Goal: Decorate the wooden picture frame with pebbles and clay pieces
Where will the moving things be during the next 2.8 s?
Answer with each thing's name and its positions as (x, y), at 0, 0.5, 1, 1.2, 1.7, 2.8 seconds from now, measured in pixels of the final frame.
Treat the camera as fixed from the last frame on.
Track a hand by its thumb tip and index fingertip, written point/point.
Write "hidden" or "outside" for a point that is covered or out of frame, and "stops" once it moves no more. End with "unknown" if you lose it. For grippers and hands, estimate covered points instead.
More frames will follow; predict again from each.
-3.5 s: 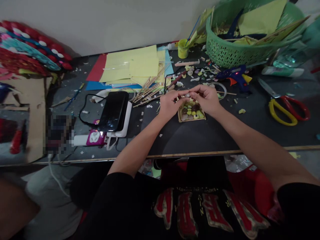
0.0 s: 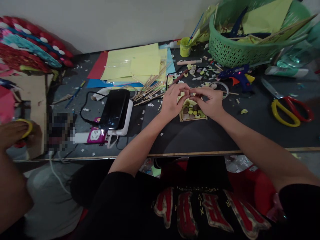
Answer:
left hand: (189, 95)/(188, 90) (189, 95)/(189, 89) (182, 90)/(184, 82) (189, 94)/(189, 91) (174, 90)/(180, 87) (184, 98)/(186, 97)
right hand: (190, 98)/(188, 93) (190, 97)/(189, 91) (193, 92)/(191, 85) (192, 93)/(189, 87) (194, 95)/(190, 92) (194, 102)/(191, 105)

